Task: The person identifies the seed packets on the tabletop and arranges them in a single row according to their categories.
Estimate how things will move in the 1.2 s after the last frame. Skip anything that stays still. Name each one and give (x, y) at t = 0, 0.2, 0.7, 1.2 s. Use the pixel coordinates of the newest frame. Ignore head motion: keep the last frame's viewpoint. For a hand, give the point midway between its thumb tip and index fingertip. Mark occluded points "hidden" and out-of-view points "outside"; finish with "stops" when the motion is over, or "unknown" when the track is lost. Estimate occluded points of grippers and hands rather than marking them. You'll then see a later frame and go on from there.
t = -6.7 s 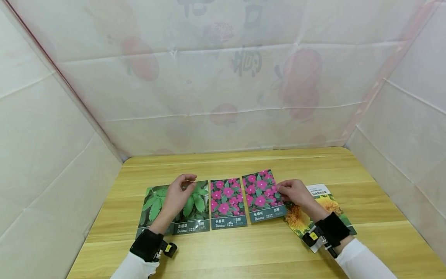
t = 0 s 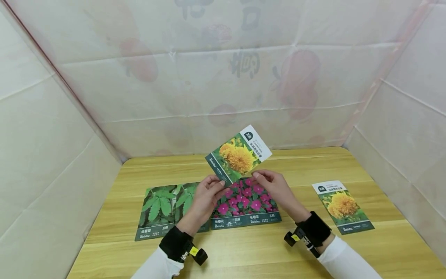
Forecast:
yellow sunflower seed packet: (238, 156) (238, 154) (244, 157) (261, 158)
left hand: (219, 184) (222, 184) (231, 188) (222, 184)
right hand: (252, 177) (249, 172) (254, 170) (274, 163)

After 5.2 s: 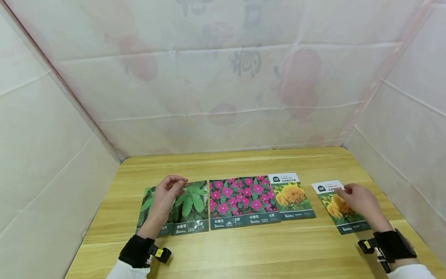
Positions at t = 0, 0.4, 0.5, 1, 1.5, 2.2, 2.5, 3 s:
yellow sunflower seed packet: (341, 207) (342, 207) (342, 207) (343, 206) (343, 203) (340, 195) (336, 192) (328, 190)
right hand: (340, 192) (345, 207) (344, 208) (346, 207) (357, 192) (354, 182) (349, 180) (341, 180)

